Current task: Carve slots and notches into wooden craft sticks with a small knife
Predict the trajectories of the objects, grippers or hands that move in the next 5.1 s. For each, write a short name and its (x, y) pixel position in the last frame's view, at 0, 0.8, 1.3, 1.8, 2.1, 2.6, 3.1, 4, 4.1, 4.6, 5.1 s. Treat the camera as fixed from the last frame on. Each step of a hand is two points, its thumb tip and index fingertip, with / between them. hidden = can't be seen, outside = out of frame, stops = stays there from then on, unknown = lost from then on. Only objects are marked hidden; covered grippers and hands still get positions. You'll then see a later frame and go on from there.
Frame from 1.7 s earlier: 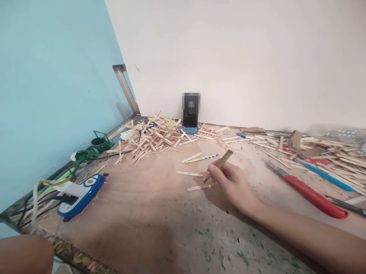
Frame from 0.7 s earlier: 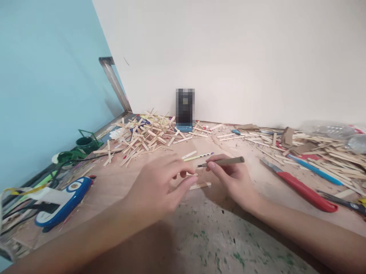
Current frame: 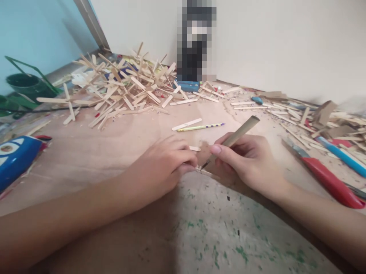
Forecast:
slim craft knife with tan handle: (230, 142) (226, 142) (222, 143) (223, 141) (220, 141) (222, 140) (220, 140) (234, 138) (237, 132) (251, 191) (252, 213)
wooden craft stick: (198, 170) (199, 172) (198, 174) (198, 173) (199, 174) (197, 173) (195, 174) (192, 174) (193, 175) (193, 190) (197, 202)
left hand: (192, 162)/(193, 171) (192, 164)/(193, 172) (193, 164)/(191, 172) (190, 164)/(190, 171) (191, 164)/(189, 171) (189, 164)/(190, 170) (191, 165)/(190, 171) (187, 165)/(188, 175) (187, 166)/(187, 176) (189, 187)/(176, 195) (192, 206)/(211, 190)
right hand: (202, 147)/(217, 162) (196, 155)/(209, 164) (192, 153)/(208, 162) (189, 160)/(203, 164) (196, 144)/(211, 162) (202, 142)/(210, 159) (200, 144)/(208, 162) (223, 132)/(210, 132) (235, 123)/(215, 126) (243, 195)/(231, 182) (247, 221)/(231, 209)

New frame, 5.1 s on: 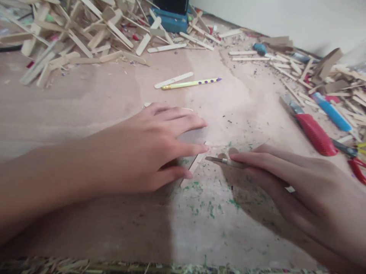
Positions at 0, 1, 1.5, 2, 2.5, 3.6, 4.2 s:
slim craft knife with tan handle: (252, 169) (242, 182) (239, 180) (239, 178) (241, 173) (235, 119) (243, 132)
wooden craft stick: (194, 165) (198, 163) (197, 163) (197, 163) (197, 162) (190, 148) (189, 142)
left hand: (188, 170)/(207, 153) (200, 172)/(201, 154) (199, 173)/(201, 152) (199, 174)/(200, 152) (200, 169)/(197, 152) (175, 148)/(174, 161) (179, 136)/(173, 148)
right hand: (246, 177)/(229, 168) (237, 189)/(219, 169) (238, 197)/(218, 168) (243, 195)/(218, 166) (253, 183)/(215, 164) (222, 115)/(216, 110) (227, 134)/(215, 131)

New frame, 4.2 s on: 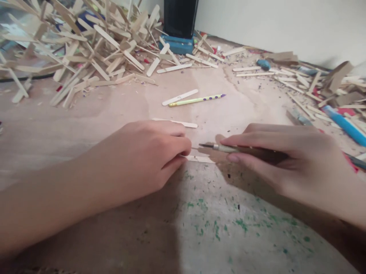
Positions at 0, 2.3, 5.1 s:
slim craft knife with tan handle: (246, 151) (242, 183) hidden
wooden craft stick: (193, 158) (201, 174) (203, 174)
left hand: (183, 153)/(178, 163) (180, 178)/(170, 185) (194, 232)/(207, 183)
right hand: (230, 153)/(219, 149) (222, 185)/(212, 188) unknown

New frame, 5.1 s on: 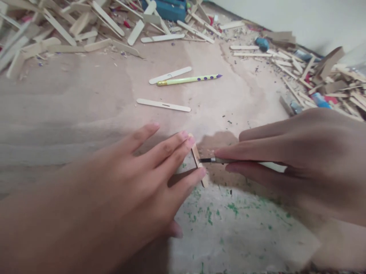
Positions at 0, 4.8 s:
left hand: (189, 222)/(202, 170) (181, 168)/(184, 174)

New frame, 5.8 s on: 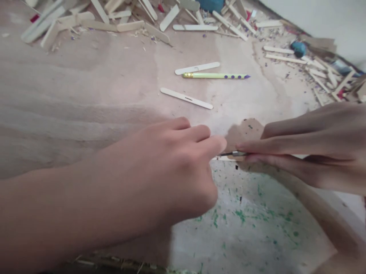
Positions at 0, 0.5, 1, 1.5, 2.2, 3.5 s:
slim craft knife with tan handle: (273, 169) (276, 175) (272, 175) (274, 172) (269, 152) (274, 170)
wooden craft stick: (221, 158) (222, 159) (220, 158) (220, 151) (229, 117) (217, 155)
left hand: (198, 166)/(193, 175) (203, 150)/(200, 157) (206, 150)/(201, 157) (219, 167)/(209, 148) (230, 154)/(200, 154) (211, 162)/(209, 158)

